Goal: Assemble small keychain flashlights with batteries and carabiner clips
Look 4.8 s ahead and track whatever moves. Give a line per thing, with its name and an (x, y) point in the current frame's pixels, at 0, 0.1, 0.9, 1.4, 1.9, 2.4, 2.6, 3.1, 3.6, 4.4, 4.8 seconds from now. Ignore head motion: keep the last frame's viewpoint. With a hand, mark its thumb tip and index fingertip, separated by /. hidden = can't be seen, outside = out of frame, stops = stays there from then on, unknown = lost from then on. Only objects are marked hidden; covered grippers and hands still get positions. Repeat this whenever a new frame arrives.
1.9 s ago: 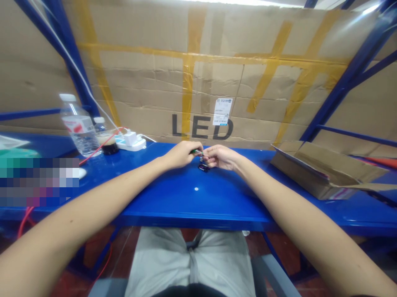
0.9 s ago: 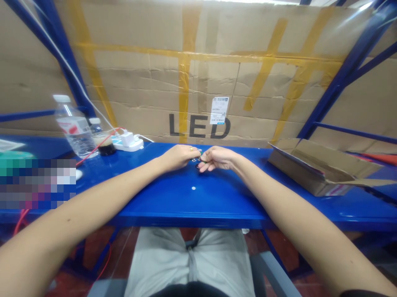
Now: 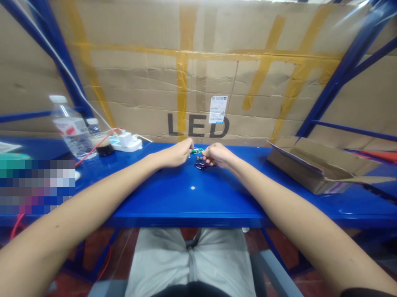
flashlight end cap with green carabiner: (203, 156) (204, 156) (204, 156) (203, 155) (202, 157) hidden hidden hidden (223, 172) stops
left hand: (191, 150)/(192, 151) (192, 151)/(194, 152) (196, 151)/(197, 152) (197, 151)/(196, 152) (192, 146)/(193, 148) (192, 144)/(192, 145) (193, 146)/(195, 145) (183, 126)/(189, 130) (193, 141)/(194, 141) (192, 155)/(199, 147) (194, 152)/(197, 146)
right hand: (205, 157)/(203, 154) (204, 157)/(203, 153) (205, 155)/(203, 152) (204, 154)/(203, 151) (202, 155)/(201, 152) (194, 154)/(197, 154) (194, 151)/(196, 152) (196, 147)/(194, 147) (198, 150)/(198, 150) (205, 143)/(204, 147) (223, 172)/(224, 170)

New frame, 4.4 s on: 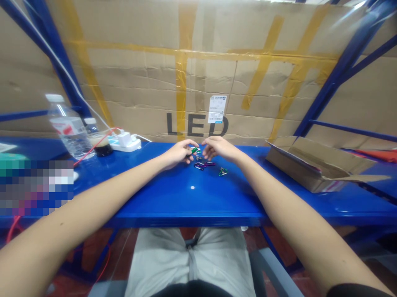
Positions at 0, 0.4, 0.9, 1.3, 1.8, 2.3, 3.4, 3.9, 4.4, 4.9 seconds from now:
green flashlight body: (193, 151) (191, 153) (193, 156) (201, 157) (203, 159) (198, 158) (192, 149) (197, 153) (197, 156) (197, 159)
flashlight end cap with green carabiner: (223, 172) (222, 172) (222, 159) (228, 152) (227, 156) hidden hidden hidden hidden hidden
button cell battery: hidden hidden (221, 173) (221, 173) (221, 173) hidden hidden (220, 173) (217, 176) (210, 175)
left hand: (191, 155)/(199, 147) (194, 152)/(196, 145) (197, 153)/(200, 148) (209, 161)/(209, 160) (212, 165)/(213, 163) (204, 161)/(204, 164) (195, 150)/(197, 152) (200, 157)/(202, 156) (202, 160)/(205, 161) (218, 174)/(221, 174)
right hand: (205, 143)/(203, 147) (222, 172)/(223, 169) (222, 163)/(220, 161) (223, 150)/(222, 146) (218, 158)/(224, 159) (221, 173)/(221, 172) (228, 150)/(231, 151) (222, 172)/(224, 173) (246, 169)/(246, 167) (249, 177)/(249, 173)

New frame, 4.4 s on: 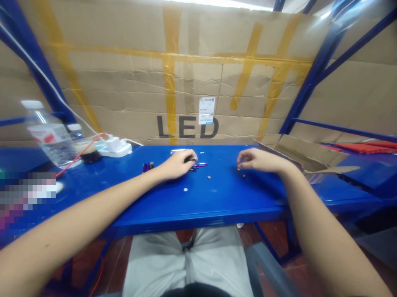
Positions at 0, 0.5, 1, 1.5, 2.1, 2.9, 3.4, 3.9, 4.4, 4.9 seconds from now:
green flashlight body: (189, 158) (189, 162) (188, 166) (188, 170) (187, 164) (186, 157) (184, 160) (184, 157) stops
button cell battery: (209, 177) (203, 176) (196, 176) (195, 178) (194, 179) stops
button cell battery: (244, 175) (240, 173) (208, 176) (198, 178) (194, 176) stops
left hand: (195, 162)/(198, 163) (210, 175)/(214, 174) (195, 176)/(196, 180) (193, 180)/(198, 178) (192, 181)/(193, 182) (196, 165)/(191, 164) (192, 154)/(192, 160) (193, 165)/(194, 162) (197, 165)/(196, 158) (196, 166)/(195, 157)
right hand: (237, 168)/(237, 166) (240, 175)/(240, 172) (212, 178)/(211, 178) (199, 180)/(197, 176) (208, 173)/(202, 171) (201, 179)/(201, 179) (204, 175)/(203, 172) (204, 170)/(203, 168) (195, 163)/(198, 161) (197, 163)/(197, 161)

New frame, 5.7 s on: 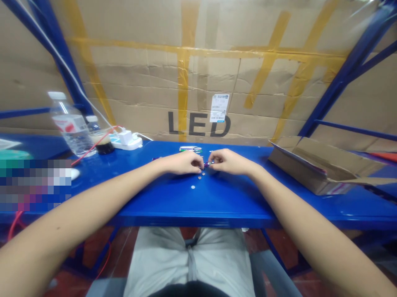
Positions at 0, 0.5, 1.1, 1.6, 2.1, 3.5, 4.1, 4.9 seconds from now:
flashlight end cap with green carabiner: (210, 164) (210, 166) (209, 166) (208, 166) (209, 167) (207, 166) (219, 156) (217, 154)
button cell battery: (199, 177) (199, 177) (199, 177) (202, 179) (203, 180) (206, 165) hidden hidden
left hand: (201, 172)/(203, 172) (205, 167)/(207, 168) (208, 166)/(212, 165) (199, 181)/(203, 182) (200, 183)/(203, 184) (205, 167)/(209, 166) (204, 148)/(208, 148) (207, 151)/(206, 153)
right hand: (212, 167)/(211, 166) (213, 169)/(210, 165) (211, 170)/(211, 166) (210, 168)/(209, 165) (210, 167)/(209, 163) (210, 174)/(205, 167) (217, 162)/(214, 150) (217, 152)/(216, 151)

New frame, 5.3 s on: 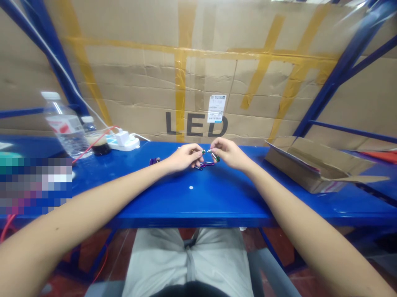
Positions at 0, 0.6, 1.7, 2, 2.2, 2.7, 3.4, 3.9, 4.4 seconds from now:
flashlight end cap with green carabiner: (214, 154) (209, 151) (206, 150) (210, 152) (209, 153) hidden hidden (210, 152) (209, 153)
right hand: (211, 150)/(212, 149) (207, 153)/(207, 150) (207, 151)/(203, 151) (207, 155)/(205, 153) stops

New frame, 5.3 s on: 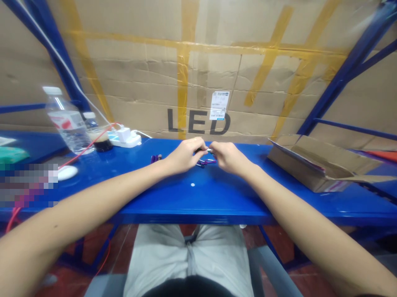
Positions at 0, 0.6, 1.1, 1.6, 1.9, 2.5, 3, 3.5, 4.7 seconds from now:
left hand: (207, 152)/(204, 154) (207, 149)/(206, 149) (201, 149)/(205, 144) (201, 154)/(201, 142) (195, 139)/(198, 140) (187, 138)/(201, 145) stops
right hand: (213, 152)/(212, 157) (211, 146)/(207, 149) (210, 149)/(206, 145) (204, 155)/(202, 155) (203, 155)/(200, 154) (201, 157)/(201, 156) (204, 156)/(203, 155) (204, 157)/(203, 157) (204, 154)/(202, 153)

